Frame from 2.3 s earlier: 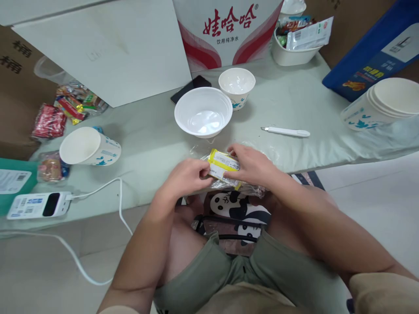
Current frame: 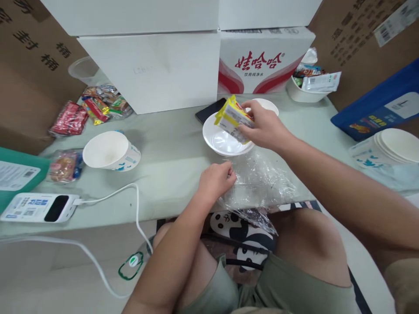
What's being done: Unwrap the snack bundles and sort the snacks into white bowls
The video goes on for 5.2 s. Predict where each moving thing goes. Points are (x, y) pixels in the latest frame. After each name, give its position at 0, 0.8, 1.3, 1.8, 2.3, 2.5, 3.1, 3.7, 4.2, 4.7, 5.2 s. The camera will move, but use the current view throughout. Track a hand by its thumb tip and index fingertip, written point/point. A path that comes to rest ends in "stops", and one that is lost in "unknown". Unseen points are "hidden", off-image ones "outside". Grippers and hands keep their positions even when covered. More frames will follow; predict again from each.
yellow snack packets: (234, 120) (230, 137) stops
clear plastic wrap: (259, 185) (256, 189) (279, 200) (247, 182) (234, 181) (241, 178) (247, 175) (252, 172) (254, 179) (246, 181) (237, 188)
left hand: (230, 174)/(229, 178) (226, 173)/(222, 171) (263, 185)/(254, 174) (225, 164)/(218, 165) (207, 157)/(211, 160) (208, 162)/(207, 162) (218, 153)/(212, 156) (209, 157)/(208, 158) (221, 167)/(213, 159) (223, 175)/(213, 157) (208, 175)/(209, 178)
right hand: (241, 130)/(239, 111) (283, 180)/(278, 174) (324, 198)/(319, 196) (296, 170)/(296, 157) (258, 169)/(266, 169) (272, 159)/(284, 165) (279, 164)/(276, 165) (297, 161)/(308, 169) (294, 172)/(295, 177) (273, 174)/(273, 175) (270, 202)/(271, 206)

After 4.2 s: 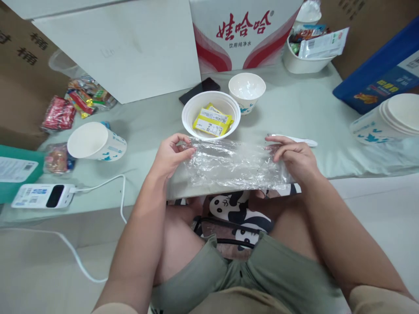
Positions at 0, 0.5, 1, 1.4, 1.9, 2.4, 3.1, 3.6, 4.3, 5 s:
clear plastic wrap: (232, 163) (226, 165) (217, 172) (225, 177) (228, 179) (246, 181) (249, 159) (248, 183) (242, 155) (238, 161)
left hand: (197, 152)/(189, 145) (200, 160)/(192, 143) (187, 161)/(189, 164) (210, 167)/(212, 158) (197, 168)/(198, 169) (231, 188)/(234, 164) (249, 163)/(241, 162) (232, 156)/(235, 157) (243, 161)/(240, 158) (235, 165)/(234, 145)
right hand: (277, 154)/(276, 159) (256, 157)/(257, 158) (250, 185)/(252, 189) (246, 177)/(243, 170) (266, 183)/(262, 183) (272, 170)/(269, 153) (246, 153)/(244, 154) (250, 157)/(246, 160) (241, 154)/(248, 149) (244, 157)/(241, 145)

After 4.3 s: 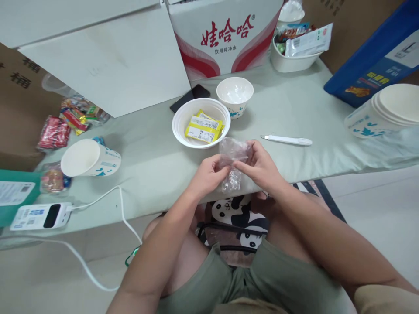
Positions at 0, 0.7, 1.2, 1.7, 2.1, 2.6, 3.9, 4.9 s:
clear plastic wrap: (233, 162) (229, 168) (238, 81) (236, 92) (236, 99) (253, 86) (301, 41) hidden
white paper cup with teal leaves: (234, 96) (234, 96) (234, 96) (234, 96) (234, 96) (252, 97) (298, 54) hidden
red and yellow snack bundle: (75, 120) (75, 120) (75, 120) (75, 120) (75, 120) (75, 120) (75, 120) (67, 127)
left hand: (235, 168)/(234, 164) (228, 172)/(226, 152) (213, 162)/(212, 153) (215, 163)/(215, 168) (210, 161)/(210, 171) (212, 160)/(211, 174) (210, 154)/(209, 170) outside
right hand: (233, 161)/(240, 154) (235, 164)/(233, 151) (240, 81)/(241, 67) (224, 104)/(228, 107) (221, 93)/(226, 98) (254, 104)/(256, 110) (290, 69)/(296, 52) (58, 130)/(44, 116)

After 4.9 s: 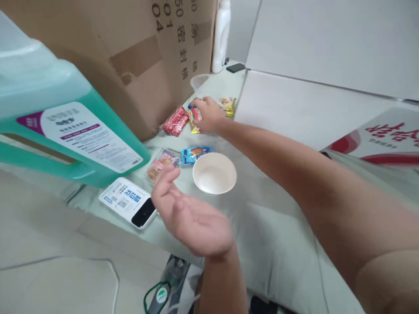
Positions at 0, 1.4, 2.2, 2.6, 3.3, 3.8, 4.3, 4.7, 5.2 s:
white paper cup with teal leaves: (215, 174) (189, 183) (179, 167) stops
green and brown snack packets: hidden (234, 152) (273, 176) (406, 198) outside outside outside outside outside
clear plastic wrap: hidden hidden hidden (393, 189) outside outside (416, 290) outside (416, 292)
red and yellow snack bundle: (194, 119) (220, 153) (224, 162) stops
white and tan snack bundle: hidden (229, 136) (248, 146) stops
left hand: (169, 202)/(184, 177) (185, 201)/(178, 176) (278, 183)/(277, 186) (345, 203)/(338, 203) outside/(393, 261) (408, 290)/(384, 269) (394, 282)/(384, 264) outside/(414, 291) outside/(392, 272)
right hand: (197, 121)/(194, 105) (227, 158)/(223, 146) (274, 186)/(263, 162) (418, 231)/(387, 179) outside outside outside outside outside

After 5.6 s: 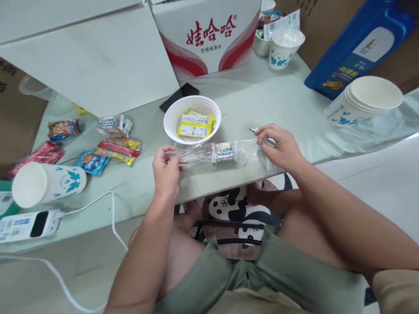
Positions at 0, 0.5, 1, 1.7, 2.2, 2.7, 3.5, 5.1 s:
green and brown snack packets: (224, 153) (229, 153) (229, 154) (224, 157) (222, 158) (234, 154) (225, 159) (228, 102)
clear plastic wrap: (213, 154) (213, 156) (219, 164) (238, 156) (215, 163) (212, 162) (207, 163) (218, 162)
left hand: (179, 159)/(173, 151) (187, 151)/(188, 152) (191, 168)/(191, 175) (203, 158)/(204, 166) (199, 152)/(202, 155) (214, 164)/(205, 157) (205, 150)/(203, 157) (200, 177)/(202, 178)
right hand: (261, 144)/(257, 146) (248, 156)/(241, 156) (247, 166)/(241, 163) (226, 176)/(223, 179) (219, 169)/(219, 148) (222, 165)/(225, 141) (217, 169)/(217, 147) (215, 116)/(220, 88)

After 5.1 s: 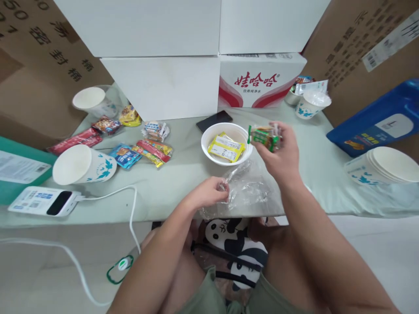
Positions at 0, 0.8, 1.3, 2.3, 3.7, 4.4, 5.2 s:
white paper cup with teal leaves: (84, 166) (84, 166) (132, 119) (282, 140) stops
green and brown snack packets: (265, 136) (230, 137) stops
clear plastic wrap: (247, 188) hidden hidden (246, 202) (268, 210) (264, 184) (241, 189)
right hand: (256, 147)/(266, 126) (124, 185)/(103, 172) (155, 150)/(154, 150) (271, 200)/(265, 204) (304, 206)/(308, 210) (294, 175)/(296, 166) (280, 192)/(277, 207)

